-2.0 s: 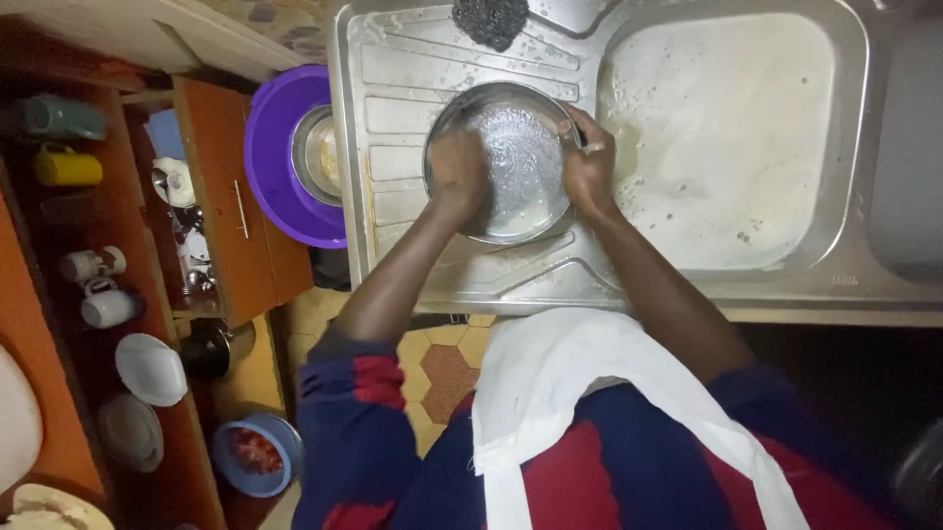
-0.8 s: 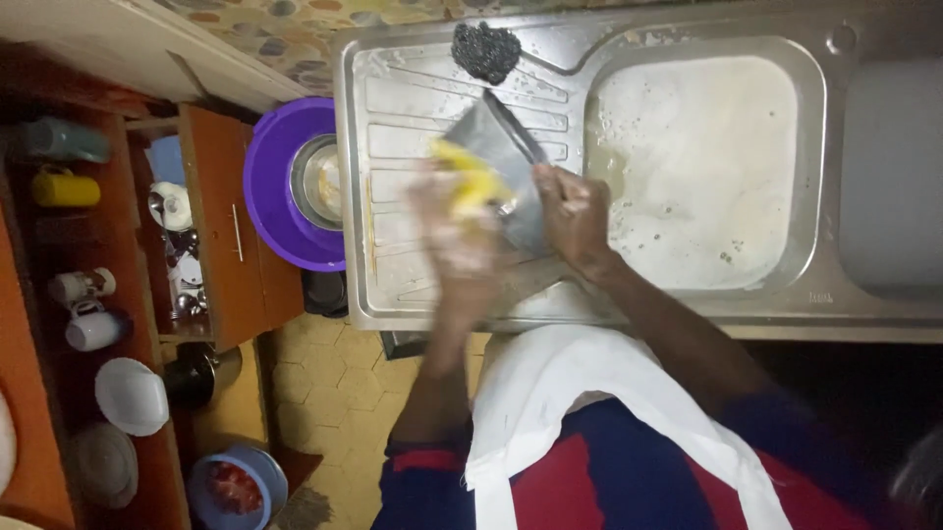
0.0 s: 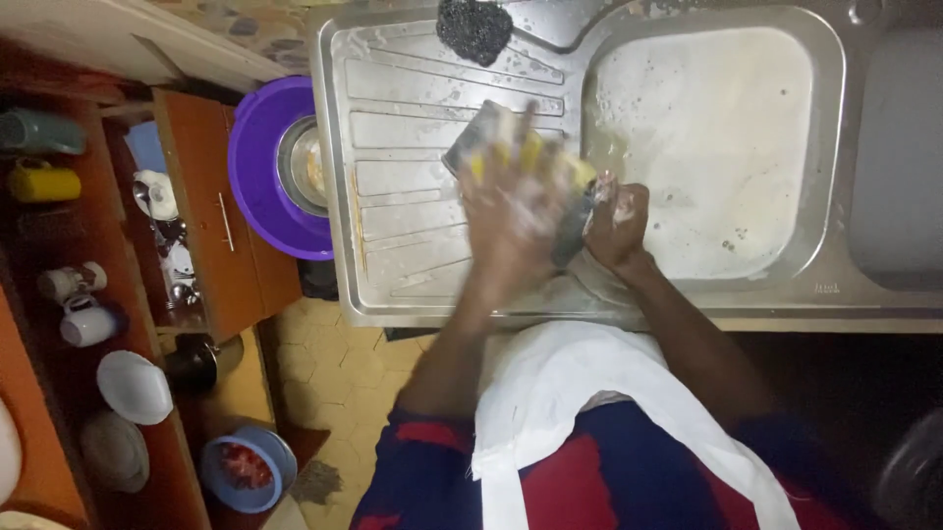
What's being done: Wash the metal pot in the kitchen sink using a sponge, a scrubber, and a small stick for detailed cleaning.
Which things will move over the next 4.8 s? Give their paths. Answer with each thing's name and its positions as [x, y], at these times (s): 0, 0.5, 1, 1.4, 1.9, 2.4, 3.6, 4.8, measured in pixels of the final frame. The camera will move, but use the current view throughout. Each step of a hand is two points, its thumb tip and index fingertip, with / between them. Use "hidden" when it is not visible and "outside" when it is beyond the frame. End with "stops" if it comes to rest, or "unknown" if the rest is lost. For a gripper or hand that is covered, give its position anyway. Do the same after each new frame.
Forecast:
round metal pot: [523, 184] [534, 201] [531, 208] [532, 201] [528, 212] [544, 202] [493, 210] [533, 194]
yellow sponge: [528, 159] [465, 134] [509, 163] [504, 168] [467, 191] [462, 152] [493, 197] [442, 154]
left hand: [554, 153]/[544, 113] [452, 116]/[473, 140] [512, 181]/[477, 123] [501, 158]/[472, 125] [556, 168]/[557, 161] [433, 155]/[445, 134] [574, 184]/[563, 177] [446, 121]/[452, 118]
right hand: [614, 190]/[615, 187] [625, 146]/[622, 191] [544, 159]/[560, 187] [557, 146]/[568, 183] [605, 149]/[602, 193] [635, 133]/[626, 169] [605, 162]/[583, 163] [612, 144]/[626, 179]

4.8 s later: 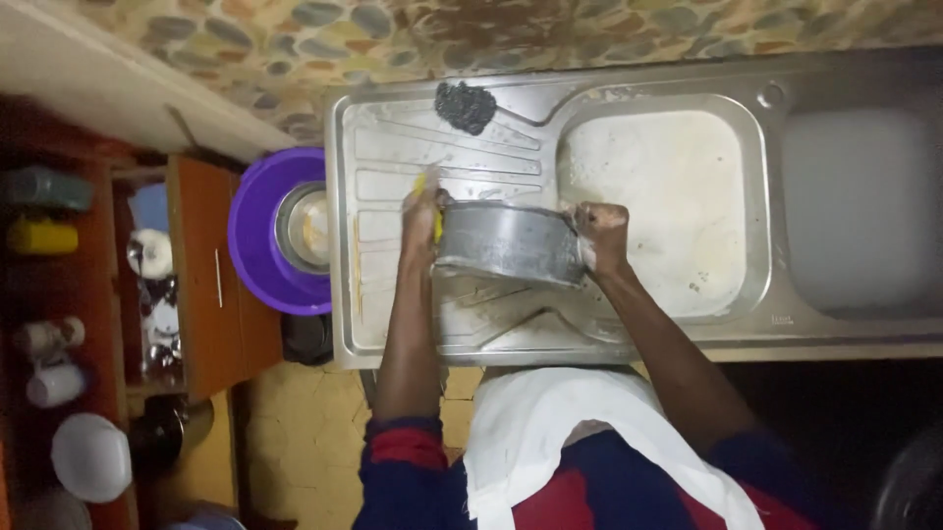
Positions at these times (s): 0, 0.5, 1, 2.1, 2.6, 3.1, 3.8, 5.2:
round metal pot: [510, 243] [508, 218] [511, 230] [505, 213] [497, 217] [497, 217] [505, 217] [493, 230]
yellow sponge: [430, 206] [453, 219] [537, 211] [418, 188] [598, 232] [545, 227] [461, 219] [531, 214]
left hand: [434, 178]/[439, 178] [511, 223]/[512, 208] [583, 215]/[579, 178] [431, 174]/[430, 175] [602, 230]/[578, 216] [598, 244]/[603, 262] [484, 237]/[497, 202] [549, 233]/[549, 186]
right hand: [574, 198]/[588, 228] [569, 199]/[566, 220] [561, 208]/[562, 223] [564, 196]/[558, 213] [589, 212]/[587, 210] [629, 231]/[625, 240] [568, 199]/[565, 205] [560, 196]/[544, 215]

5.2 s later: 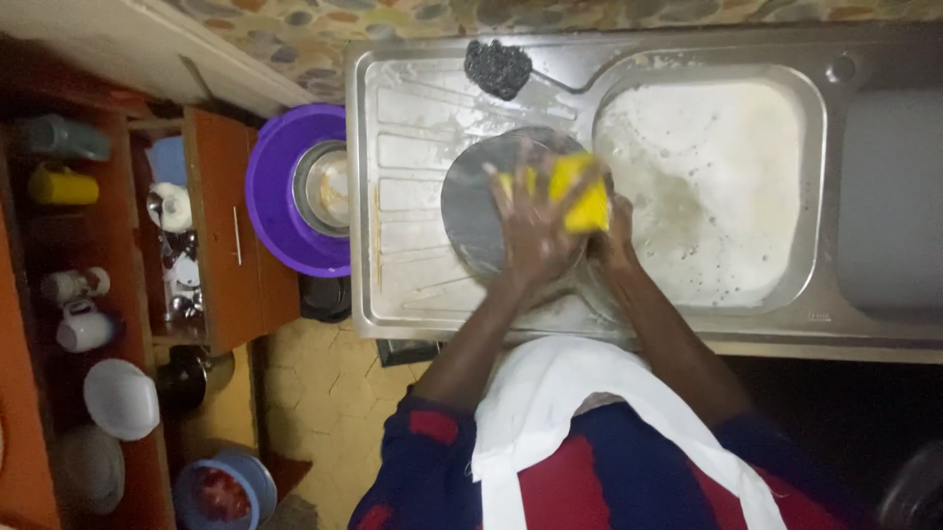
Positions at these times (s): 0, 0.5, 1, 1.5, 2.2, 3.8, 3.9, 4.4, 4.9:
round metal pot: [519, 203] [507, 201] [557, 151] [550, 175] [525, 224] [534, 228] [536, 231] [552, 241] [542, 243]
yellow sponge: [566, 193] [546, 205] [438, 166] [545, 179] [527, 225] [453, 193] [492, 205] [472, 187] [518, 167]
left hand: [583, 213]/[589, 163] [582, 232]/[577, 177] [463, 181]/[456, 154] [583, 194]/[574, 152] [522, 244]/[532, 204] [477, 195]/[482, 177] [528, 209]/[519, 183] [458, 177]/[475, 170] [523, 164]/[522, 176]
right hand: [596, 171]/[575, 190] [583, 170]/[569, 179] [652, 157]/[628, 139] [583, 190]/[564, 211] [563, 183]/[582, 228] [605, 195]/[603, 222] [608, 201]/[596, 219] [630, 172]/[633, 214] [605, 181]/[606, 232]

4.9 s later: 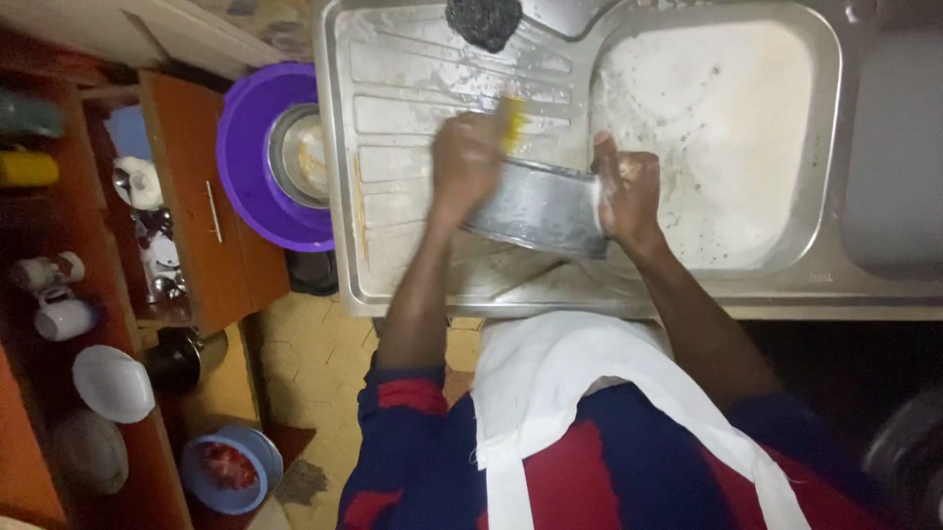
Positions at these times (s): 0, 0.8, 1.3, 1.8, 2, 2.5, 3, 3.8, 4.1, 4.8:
round metal pot: [536, 205] [538, 163] [519, 168] [511, 161] [495, 141] [497, 171] [540, 113] [493, 153] [496, 152] [492, 158]
yellow sponge: [508, 122] [447, 139] [569, 111] [485, 201] [512, 204] [469, 77] [464, 166] [378, 168] [436, 143] [480, 119]
left hand: [514, 118]/[513, 132] [475, 151]/[466, 135] [610, 126]/[591, 71] [501, 204]/[473, 161] [538, 222]/[516, 171] [466, 77]/[466, 84] [458, 168]/[428, 128] [387, 166]/[373, 150] [454, 145]/[434, 128] [484, 137]/[490, 126]
right hand: [604, 136]/[604, 192] [610, 124]/[593, 144] [587, 171]/[576, 152] [578, 159]/[579, 139] [557, 159]/[539, 157] [548, 190]/[555, 229] [606, 123]/[586, 106] [487, 251]/[501, 252] [476, 237]/[489, 231] [558, 121]/[541, 95]

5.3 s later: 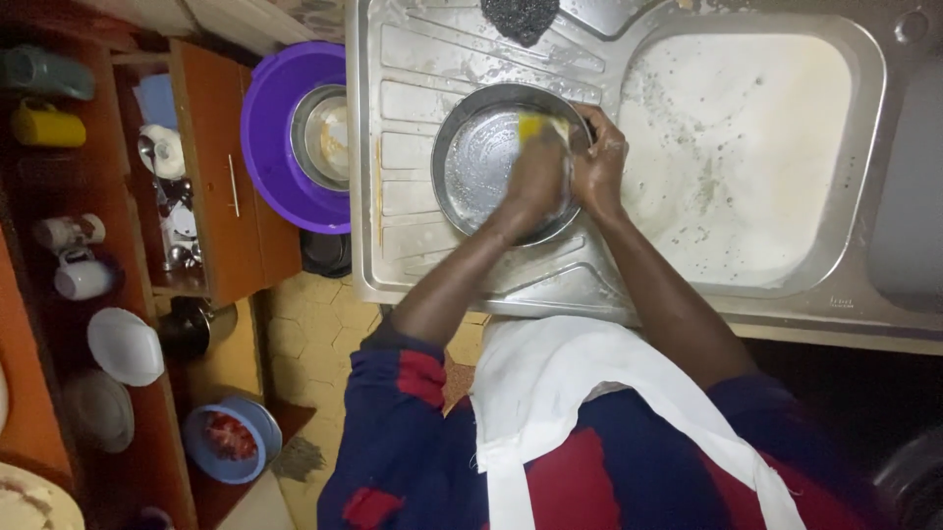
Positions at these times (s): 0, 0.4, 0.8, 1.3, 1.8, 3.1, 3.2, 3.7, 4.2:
yellow sponge: [536, 130] [547, 213] [456, 146] [554, 144] [426, 140] [425, 181] stops
left hand: [558, 155]/[557, 150] [537, 214]/[535, 216] [499, 153]/[494, 152] [544, 129]/[539, 133] [418, 152]/[415, 144] [400, 211]/[382, 196] [421, 215]/[401, 196] [492, 185]/[493, 167] [551, 234]/[554, 224]
right hand: [575, 118]/[563, 104] [571, 111]/[563, 108] [575, 109]/[570, 107] [579, 113]/[572, 111] [580, 108]/[578, 99] [638, 135]/[641, 120] [665, 147]/[662, 141] [650, 134]/[610, 124] [665, 149]/[641, 138]

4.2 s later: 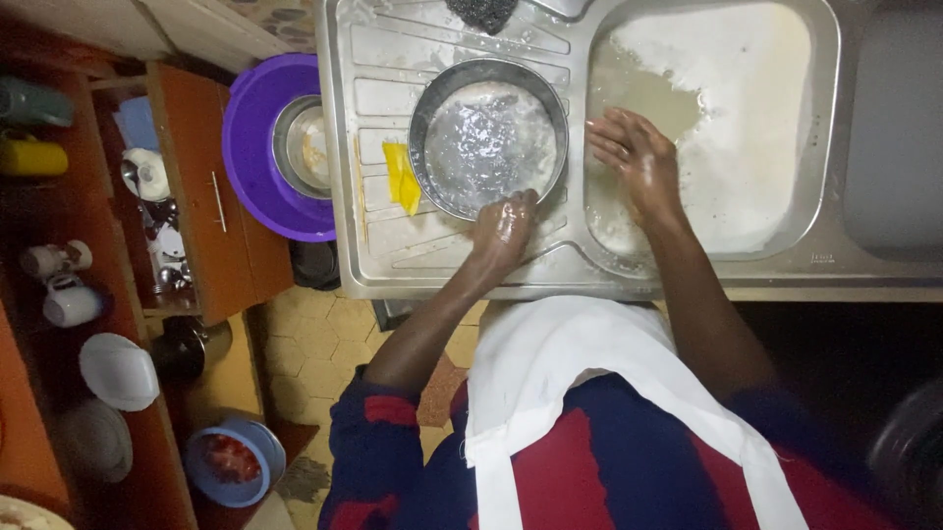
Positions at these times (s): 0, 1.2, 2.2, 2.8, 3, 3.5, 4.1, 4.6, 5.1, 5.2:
round metal pot: [488, 141] [778, 111] [708, 120] [739, 135] [743, 143] [720, 117] [663, 95] [497, 177] [472, 174] [472, 174]
left hand: [530, 219]/[533, 209] [627, 131]/[626, 138] [658, 73]/[655, 85] [631, 96]/[639, 108] [620, 123]/[608, 134] [767, 64]/[780, 63] [358, 165]/[346, 167] [369, 190]/[358, 192] [356, 172]/[352, 177] [349, 172]/[354, 180]
right hand: [628, 120]/[606, 114] [813, 208]/[876, 135] [763, 138]/[735, 186] [801, 177]/[771, 175] [817, 166]/[784, 183] [755, 142]/[774, 146] [687, 119]/[698, 127] [497, 259]/[493, 252] [467, 262]/[466, 236] [493, 245]/[490, 223]

